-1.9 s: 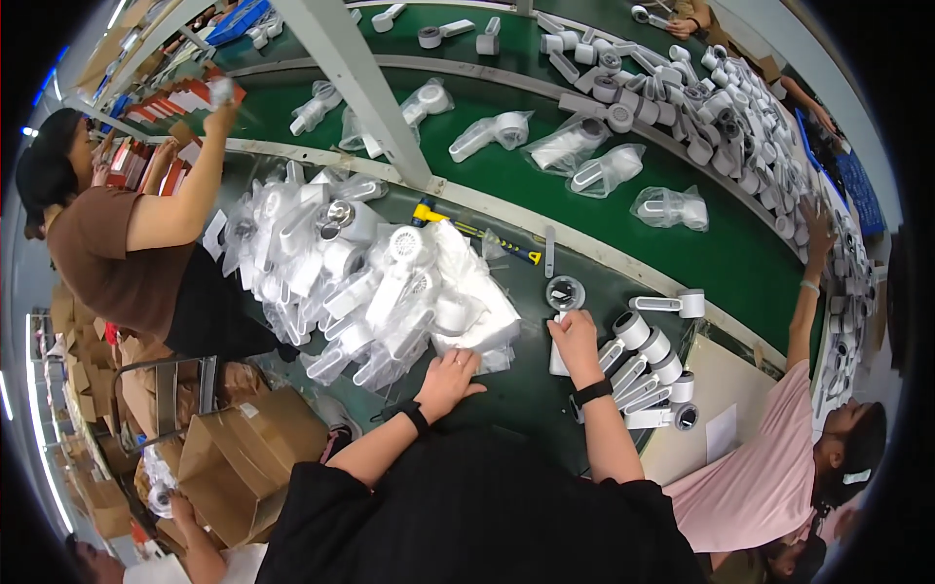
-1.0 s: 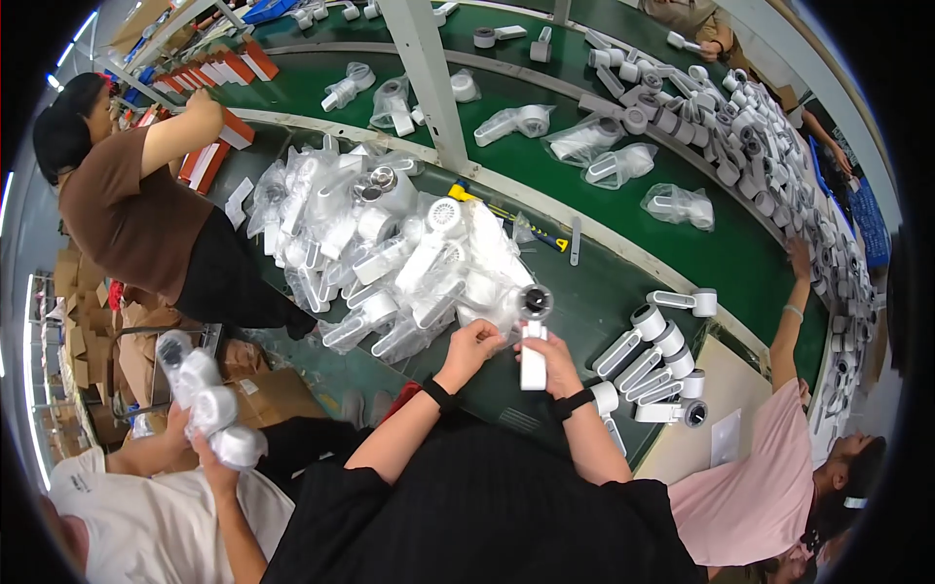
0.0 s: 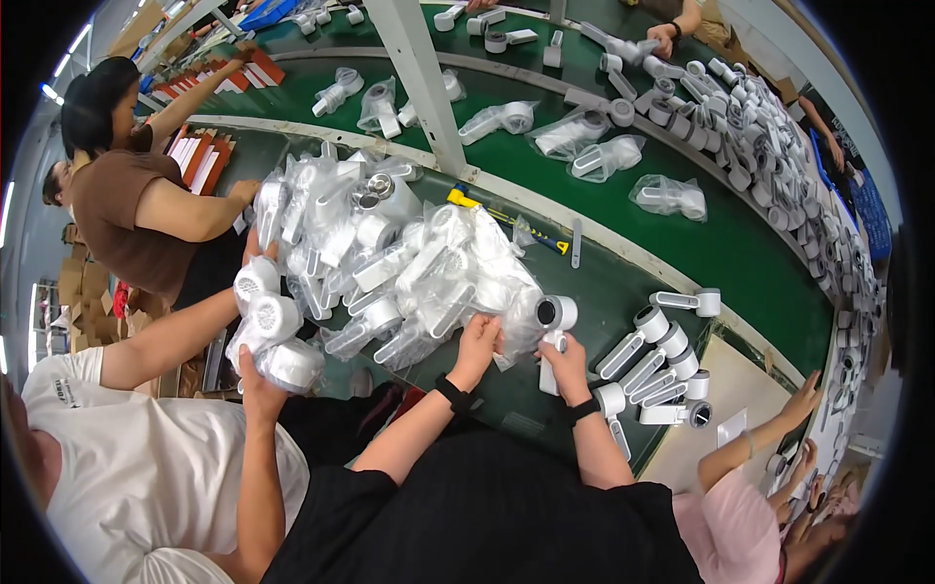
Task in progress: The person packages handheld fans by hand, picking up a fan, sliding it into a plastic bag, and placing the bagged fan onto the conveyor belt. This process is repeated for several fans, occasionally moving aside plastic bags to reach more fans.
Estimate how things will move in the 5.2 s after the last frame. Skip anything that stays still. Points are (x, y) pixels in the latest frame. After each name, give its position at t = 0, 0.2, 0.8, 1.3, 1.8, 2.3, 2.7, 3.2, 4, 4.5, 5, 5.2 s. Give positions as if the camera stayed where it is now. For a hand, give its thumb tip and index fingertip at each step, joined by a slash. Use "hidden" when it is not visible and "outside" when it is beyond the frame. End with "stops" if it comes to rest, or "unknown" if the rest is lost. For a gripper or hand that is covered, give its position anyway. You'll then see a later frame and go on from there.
white handheld fan: (554, 339) (528, 350) (575, 348) (610, 299) (644, 179) stops
clear plastic bag: (519, 321) (518, 319) (569, 328) (610, 293) (646, 179) stops
bagged white fan: hidden hidden hidden hidden (456, 311) (509, 284) (639, 255) (719, 258) (679, 202) stops
bagged white fan: hidden hidden hidden hidden hidden hidden hidden (381, 237) (328, 273) (330, 258) (549, 182) (606, 176)
bagged white fan: hidden hidden hidden hidden hidden hidden hidden (441, 257) (418, 263) (435, 235) (553, 258) (636, 247)
left hand: (498, 321)/(498, 327) (499, 322)/(497, 328) (554, 375)/(553, 375) (603, 362)/(601, 352) (441, 326)/(422, 300) (479, 315)/(475, 291) (616, 290)/(599, 284) (395, 267)/(397, 230) (336, 299)/(329, 301) (327, 300)/(328, 298) (535, 206)/(537, 201) (588, 204)/(588, 191)
right hand: (542, 345)/(545, 340) (528, 365)/(538, 359) (585, 357)/(556, 350) (615, 307)/(625, 292) (574, 263)/(590, 248) (537, 306)/(549, 261) (671, 252)/(665, 243) (716, 248)/(713, 254) (410, 295)/(412, 272) (435, 277)/(429, 270) (550, 301)/(537, 278) (626, 292)/(621, 264)

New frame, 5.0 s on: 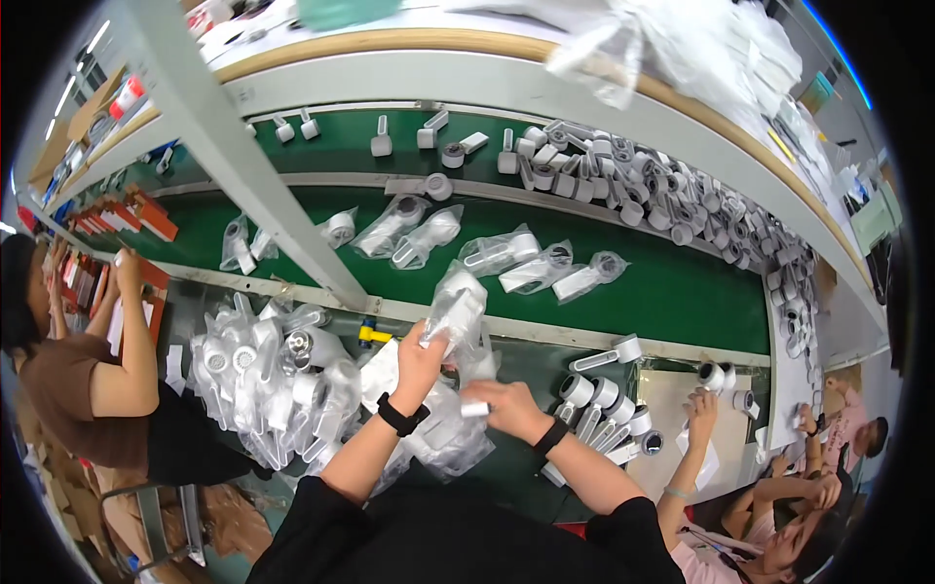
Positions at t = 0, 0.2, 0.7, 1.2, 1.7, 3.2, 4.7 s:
bagged white fan: (454, 314) (503, 289) (618, 271) (530, 242) stops
bagged white fan: (476, 377) (551, 342) (652, 280) (572, 263) stops
clear plastic bag: hidden hidden hidden hidden hidden (503, 394) (461, 421)
left hand: (447, 336)/(447, 328) (495, 316)/(492, 301) (607, 300)/(604, 284) (480, 414)/(462, 379) (458, 434)/(442, 407) (494, 403)/(484, 397) (454, 432)/(447, 414)
right hand: (485, 408)/(468, 394) (552, 377)/(540, 358) (652, 318)/(650, 285) (508, 449)/(527, 409) (505, 442)/(523, 413) (655, 295)/(655, 297) (506, 442)/(492, 424)

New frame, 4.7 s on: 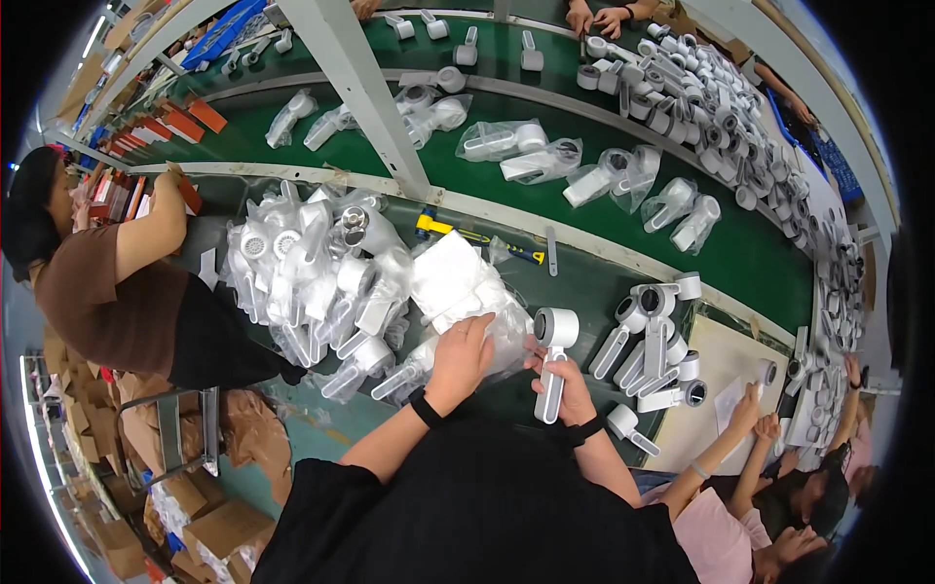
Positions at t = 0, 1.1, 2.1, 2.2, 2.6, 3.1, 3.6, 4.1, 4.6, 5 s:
white handheld fan: (552, 358) (567, 373) (540, 386) (541, 377) (531, 359) (571, 352) (615, 320) (668, 234) (677, 198) (677, 198)
clear plastic bag: (504, 333) (519, 356) (529, 355) (525, 352) (516, 336) (554, 320) (615, 308) (668, 232) (677, 197) (677, 197)
left hand: (495, 344)/(491, 323) (515, 356)/(515, 361) (514, 337)/(514, 346) (516, 338)/(515, 347) (508, 339)/(501, 341) (563, 373)/(561, 368) (603, 353)/(599, 348) (652, 288)/(649, 283) (509, 361)/(498, 344) (486, 351)/(481, 350)
right hand: (548, 364)/(534, 343) (567, 393)/(546, 379) (557, 412)/(542, 389) (550, 405)/(534, 382) (536, 387)/(542, 349) (563, 368)/(549, 363) (597, 336)/(590, 319) (656, 243)/(651, 253) (665, 271)/(673, 269) (640, 337)/(657, 323)

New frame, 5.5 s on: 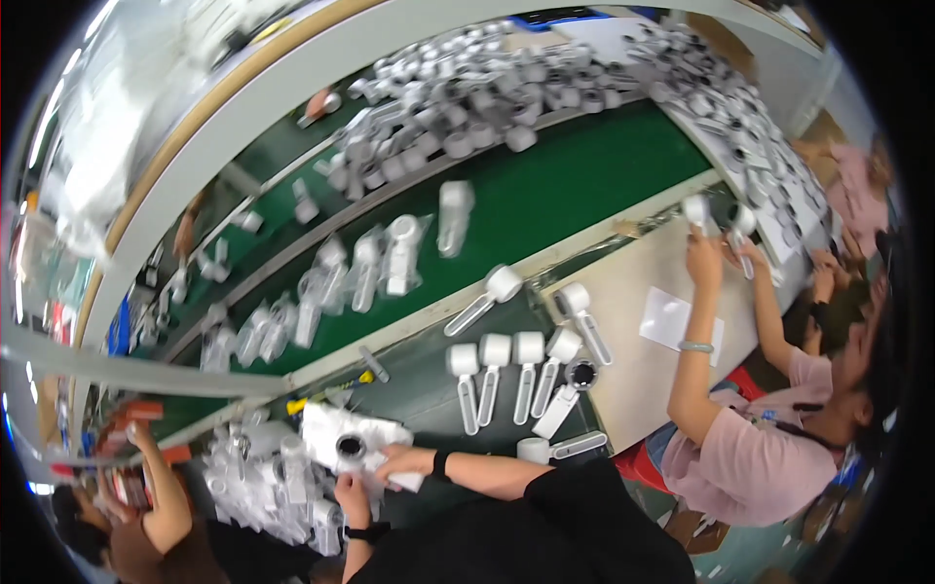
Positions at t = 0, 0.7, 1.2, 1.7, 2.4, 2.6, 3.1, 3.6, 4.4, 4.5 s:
white handheld fan: (365, 456) (416, 424) (399, 463) (411, 453) (406, 424) (404, 426) (404, 414) (397, 351) (442, 280) (447, 271)
clear plastic bag: (365, 470) (388, 443) (396, 434) (408, 435) (391, 408) (384, 406) (394, 399) (401, 343) (448, 274) (452, 264)
left hand: (357, 471)/(361, 476) (373, 461)/(381, 461) (384, 453)/(391, 452) (397, 452)/(398, 449) (402, 436)/(404, 432) (389, 422)/(390, 419) (415, 418)/(414, 413) (419, 375)/(416, 369) (445, 285)/(446, 283) (446, 284)/(446, 280)
right hand: (384, 479)/(378, 473) (432, 445)/(424, 424) (421, 479)/(409, 458) (439, 460)/(416, 431) (427, 443)/(419, 425) (424, 444)/(415, 422) (430, 430)/(422, 406) (432, 366)/(440, 322) (450, 304)/(454, 285) (446, 298)/(454, 277)

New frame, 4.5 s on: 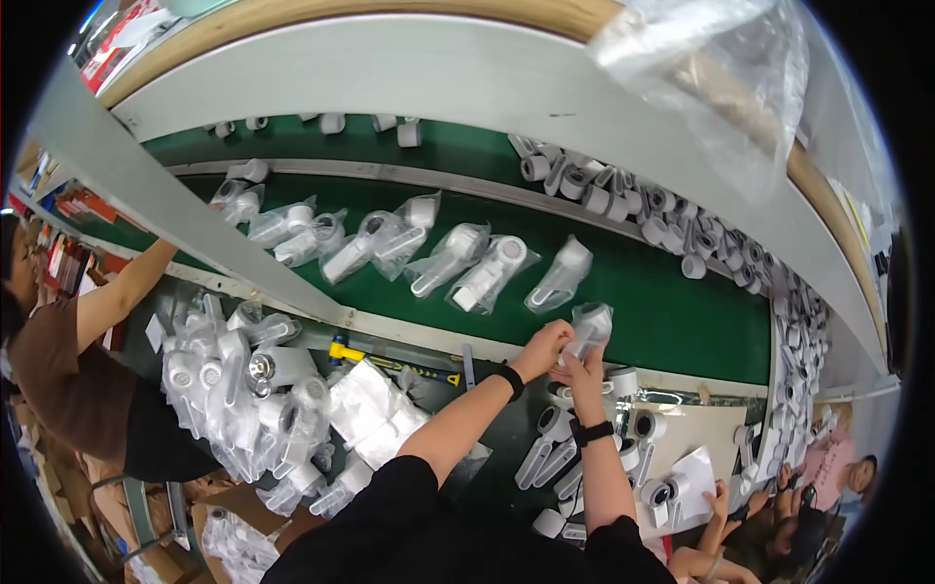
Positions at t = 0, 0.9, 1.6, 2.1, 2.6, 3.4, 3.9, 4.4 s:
white handheld fan: (586, 336) (585, 329) (588, 330) (573, 324) (584, 323) (565, 299) stops
clear plastic bag: (589, 330) (587, 317) (589, 319) (576, 316) (586, 318) (565, 297) stops
white handheld fan: (544, 438) (544, 438) (544, 438) (544, 438) (544, 438) (550, 436) (464, 507) (483, 484)
left hand: (568, 341)/(570, 336) (572, 328)/(565, 328) (568, 327)/(559, 333) (564, 317)/(559, 307) (552, 347)/(557, 326) (453, 518)/(435, 489) (449, 491)/(443, 486) (423, 467)/(425, 468)
right hand: (567, 357)/(578, 339) (578, 363)/(572, 361) (583, 368)/(578, 367) (565, 364)/(562, 361) (572, 356)/(568, 354) (536, 449)/(553, 446) (466, 503)/(459, 495) (484, 489)/(484, 474)

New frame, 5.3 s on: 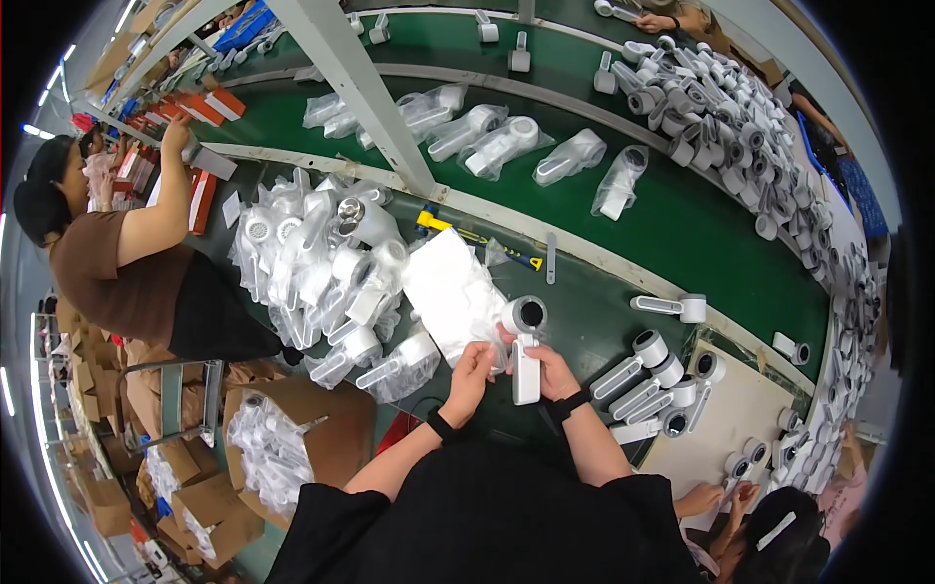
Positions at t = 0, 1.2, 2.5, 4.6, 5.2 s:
white handheld fan: (524, 345) (493, 359) (624, 231) (610, 175) (610, 175)
clear plastic bag: (489, 324) (485, 352) (623, 225) (612, 172) (612, 172)
white handheld fan: (676, 308) (676, 308) (676, 308) (622, 319) (507, 355)
clear plastic bag: hidden hidden (476, 310) (496, 321) (490, 328)
left hand: (493, 353)/(498, 352) (478, 359)/(475, 355) (566, 329)/(558, 316) (496, 342)/(495, 340) (479, 343)/(481, 342)
right hand: (530, 353)/(509, 346) (508, 381)/(507, 366) (599, 250)/(609, 249) (615, 330)/(614, 317) (515, 371)/(510, 360)

